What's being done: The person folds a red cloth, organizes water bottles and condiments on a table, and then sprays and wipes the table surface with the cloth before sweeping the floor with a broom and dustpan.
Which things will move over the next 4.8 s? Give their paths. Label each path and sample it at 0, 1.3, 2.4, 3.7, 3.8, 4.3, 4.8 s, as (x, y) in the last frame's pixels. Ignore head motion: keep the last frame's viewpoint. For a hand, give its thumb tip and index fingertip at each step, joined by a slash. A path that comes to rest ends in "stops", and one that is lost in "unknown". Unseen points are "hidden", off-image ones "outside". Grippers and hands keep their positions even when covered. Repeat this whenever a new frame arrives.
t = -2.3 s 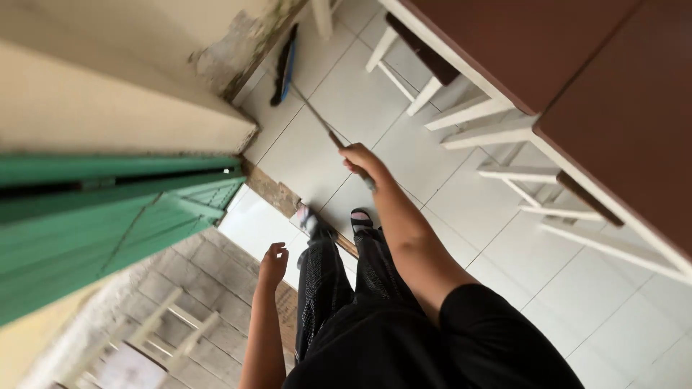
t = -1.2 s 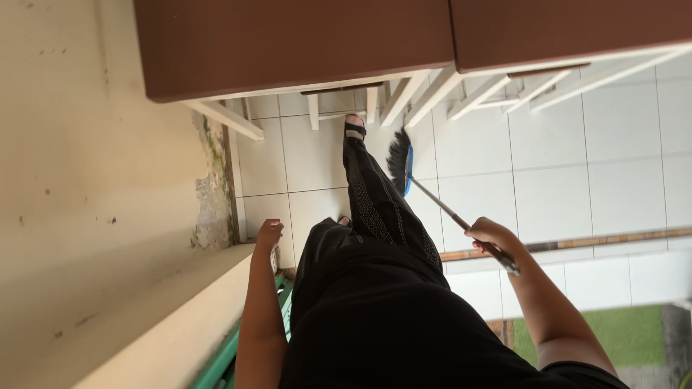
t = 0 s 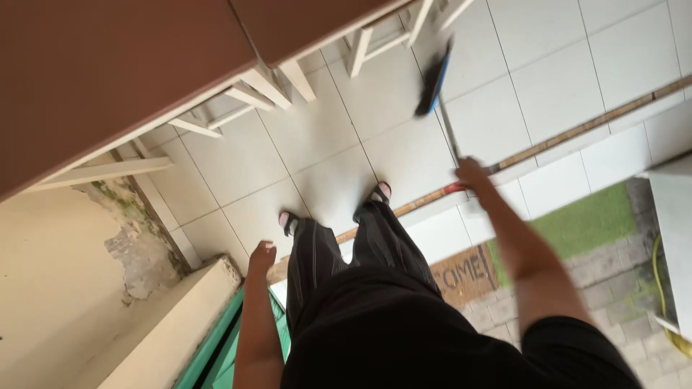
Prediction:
broom with blue head and black bristles: (447, 126) (482, 104) (435, 150) (533, 43) outside (588, 144) outside
left hand: (278, 233)/(272, 227) (391, 64)/(391, 57) outside (385, 1)/outside outside outside outside
right hand: (440, 186)/(443, 186) (461, 217)/(466, 219) (418, 202)/(412, 213) (511, 78)/(506, 87) (540, 35)/(533, 43) (564, 162)/(564, 175) outside

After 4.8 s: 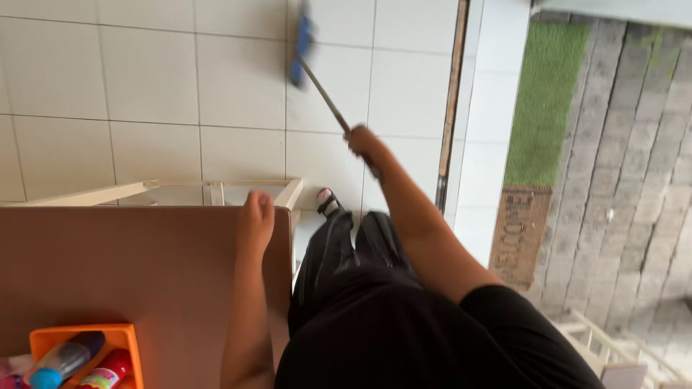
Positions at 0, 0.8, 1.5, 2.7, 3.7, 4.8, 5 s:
broom with blue head and black bristles: (323, 93) (439, 66) outside outside outside outside outside
left hand: (270, 201)/(267, 200) (310, 113)/(304, 112) (301, 56)/(290, 57) outside outside outside outside
right hand: (345, 141)/(353, 144) (447, 99)/(447, 85) (554, 44)/(555, 56) outside outside outside outside

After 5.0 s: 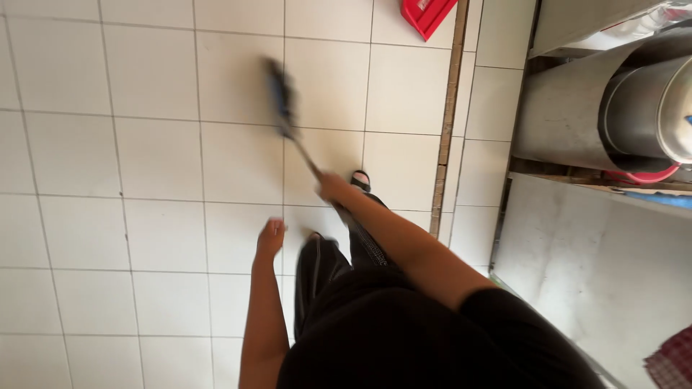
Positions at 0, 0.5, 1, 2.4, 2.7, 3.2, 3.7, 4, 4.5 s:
broom with blue head and black bristles: (306, 157) (476, 154) (438, 79) (335, 33) outside (434, 12) outside outside outside
red dustpan with long orange handle: (426, 15) (426, 15) (426, 15) outside outside outside outside outside outside
left hand: (284, 220)/(283, 220) (268, 167)/(260, 164) outside outside outside (17, 48)/(1, 47) (70, 34)/(55, 37) outside outside
right hand: (320, 187)/(326, 187) (497, 209)/(500, 216) (429, 128)/(433, 122) (358, 81)/(368, 87) (337, 41)/(343, 55) (426, 51)/(426, 48) outside outside outside

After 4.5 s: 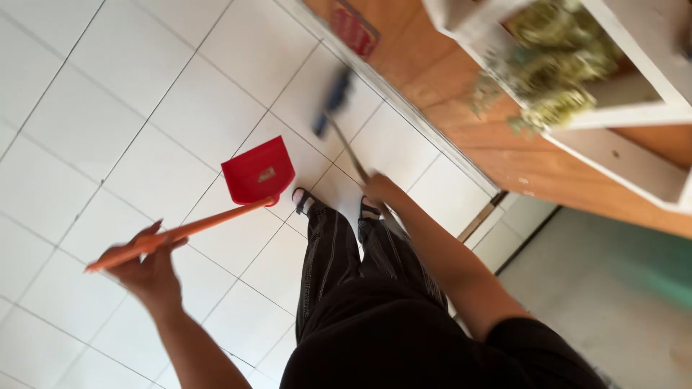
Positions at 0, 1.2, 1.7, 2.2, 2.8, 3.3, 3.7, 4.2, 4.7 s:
broom with blue head and black bristles: (350, 152) (219, 46) (333, 227) (222, 64) (351, 246) (177, 143) (286, 292) (154, 220) (200, 324)
red dustpan with long orange handle: (259, 197) (144, 208) (132, 250) (195, 287) (208, 321) (218, 366) outside outside outside
left hand: (166, 236)/(125, 238) (149, 323)/(145, 323) (191, 372)/(174, 374) (268, 386)/(263, 385) outside outside outside outside outside
right hand: (363, 185)/(370, 186) (268, 93)/(280, 76) (352, 206)/(355, 203) (276, 53)/(282, 51) (365, 205)/(366, 201) (236, 138)/(235, 132) (292, 246)/(297, 240) (175, 191)/(177, 183) (178, 278)/(186, 270)

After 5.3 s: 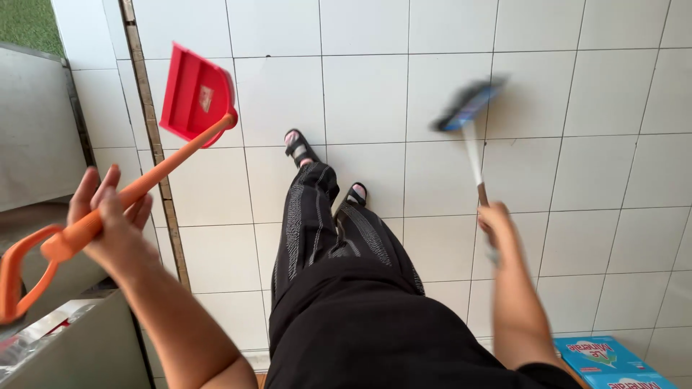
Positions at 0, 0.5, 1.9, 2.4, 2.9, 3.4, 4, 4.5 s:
broom with blue head and black bristles: (475, 162) (294, 112) outside outside outside outside outside outside
red dustpan with long orange handle: (218, 121) outside outside outside outside outside outside outside
left hand: (104, 191)/(88, 175) (31, 59)/(13, 33) outside outside outside outside outside outside
right hand: (465, 196)/(468, 198) (355, 160)/(350, 167) outside outside outside outside outside outside

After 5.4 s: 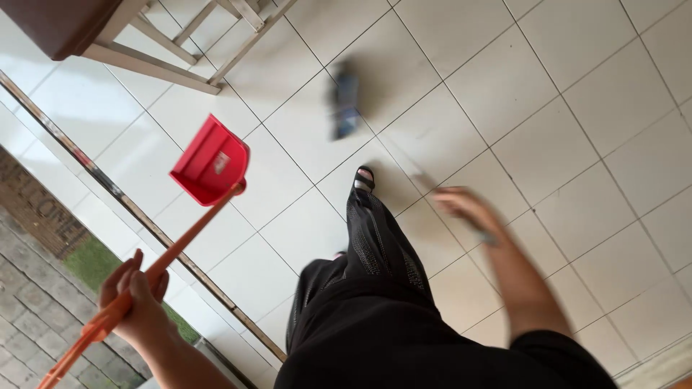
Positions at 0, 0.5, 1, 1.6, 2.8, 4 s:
broom with blue head and black bristles: (398, 157) (380, 231) (353, 254) (456, 236) (444, 316) (616, 209)
red dustpan with long orange handle: (229, 187) (247, 270) (283, 284) (376, 248) (562, 141) (613, 179)
left hand: (136, 276)/(132, 265) (155, 372)/(153, 368) (206, 377)/(204, 366) (292, 323)/(291, 314) (558, 125)/(556, 129) (619, 150)/(621, 148)
right hand: (435, 197)/(433, 196) (403, 305)/(402, 297) (391, 278)/(390, 279) (471, 316)/(473, 302) (420, 362)/(413, 367) (550, 267)/(546, 270)

